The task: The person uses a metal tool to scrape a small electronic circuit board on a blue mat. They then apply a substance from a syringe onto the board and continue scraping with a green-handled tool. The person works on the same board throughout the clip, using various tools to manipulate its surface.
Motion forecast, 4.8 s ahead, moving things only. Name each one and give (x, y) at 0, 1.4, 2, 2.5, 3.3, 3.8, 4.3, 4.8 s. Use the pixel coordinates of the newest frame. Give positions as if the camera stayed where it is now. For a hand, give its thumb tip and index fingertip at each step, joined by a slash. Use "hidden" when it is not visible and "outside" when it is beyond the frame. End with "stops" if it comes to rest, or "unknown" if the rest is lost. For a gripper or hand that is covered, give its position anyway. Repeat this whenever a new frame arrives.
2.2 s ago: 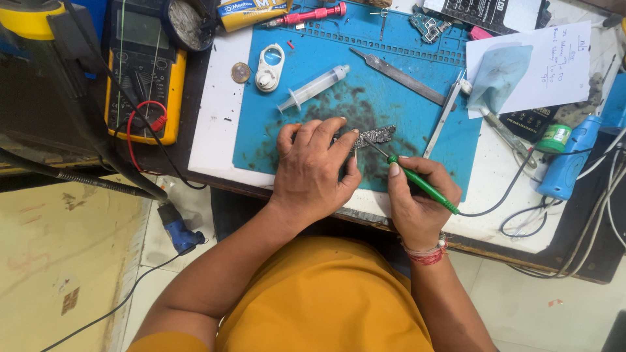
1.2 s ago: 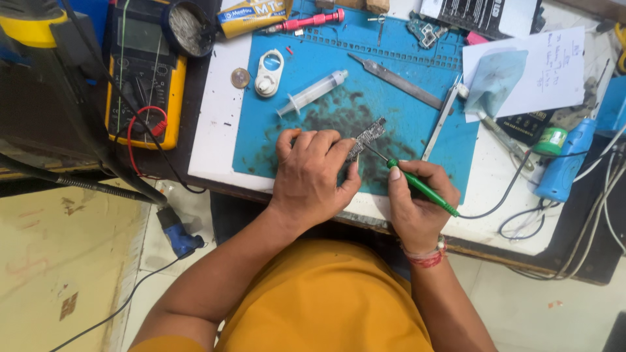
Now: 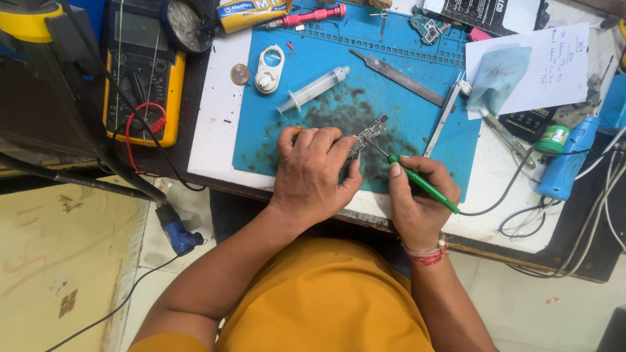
green-handled soldering iron: (419, 182) (433, 175) (427, 183) (419, 182) (418, 181) (417, 180) (416, 181) (429, 178)
right hand: (396, 166)/(404, 162) (416, 164)/(423, 152) (408, 166)/(414, 165) (398, 165)/(406, 163) (397, 164)/(406, 160) (396, 163)/(405, 160) (395, 163)/(404, 160) (409, 163)/(418, 157)

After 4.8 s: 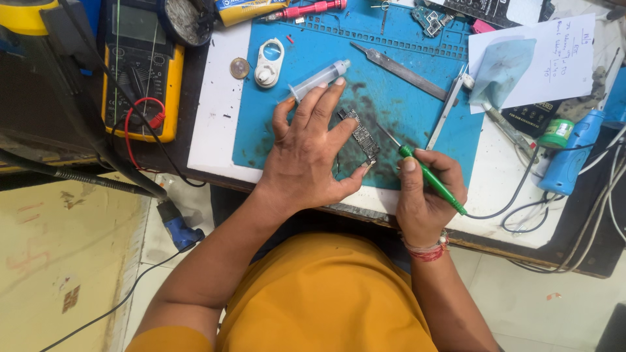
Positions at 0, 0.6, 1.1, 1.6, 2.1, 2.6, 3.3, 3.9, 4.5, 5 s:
green-handled soldering iron: (429, 176) (416, 183) stops
right hand: (409, 161)/(418, 154) (397, 163)/(405, 162) stops

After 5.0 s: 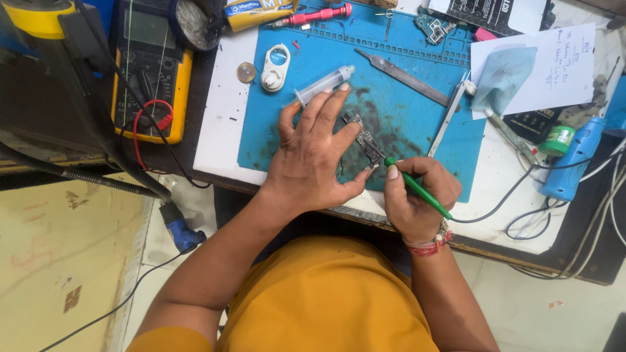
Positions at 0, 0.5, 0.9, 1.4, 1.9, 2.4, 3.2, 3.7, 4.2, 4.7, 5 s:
right hand: (395, 165)/(402, 166) (395, 165)/(402, 165) (395, 167)/(402, 167) (394, 166)/(401, 167) (394, 166)/(402, 166) (394, 163)/(401, 164) (394, 165)/(401, 166) (396, 165)/(403, 166) (396, 163)/(403, 163) (397, 163)/(403, 163) (408, 158)/(415, 159)

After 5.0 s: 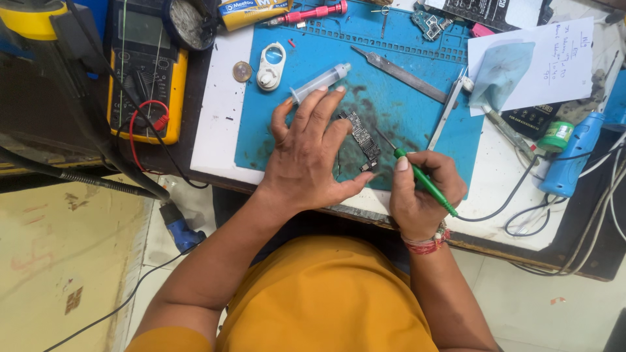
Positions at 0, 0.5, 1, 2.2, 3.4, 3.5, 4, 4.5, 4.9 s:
left hand: (367, 176)/(346, 129) (346, 159)/(351, 130) (350, 156)/(350, 131) stops
right hand: (406, 157)/(413, 158) (416, 154)/(425, 149) (400, 161)/(409, 163) (398, 160)/(405, 162) (397, 158)/(403, 160) stops

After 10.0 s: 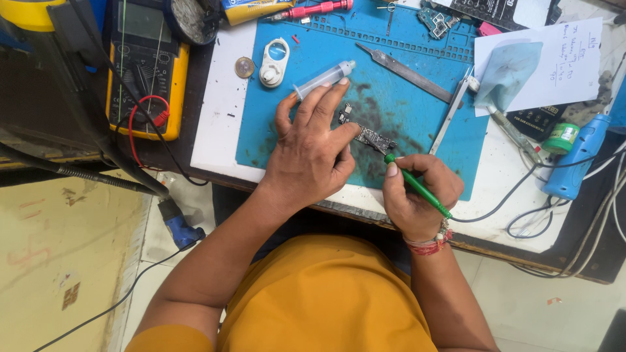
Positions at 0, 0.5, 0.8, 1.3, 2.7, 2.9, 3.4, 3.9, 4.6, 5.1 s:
green-handled soldering iron: (414, 183) (412, 183) (413, 183) (413, 182) (413, 183) (429, 177) (423, 180) stops
right hand: (396, 161)/(402, 161) (395, 162)/(401, 162) (396, 162)/(402, 162) (395, 161)/(402, 161) (396, 162)/(403, 163) (408, 155)/(417, 155) (404, 161)/(411, 161) stops

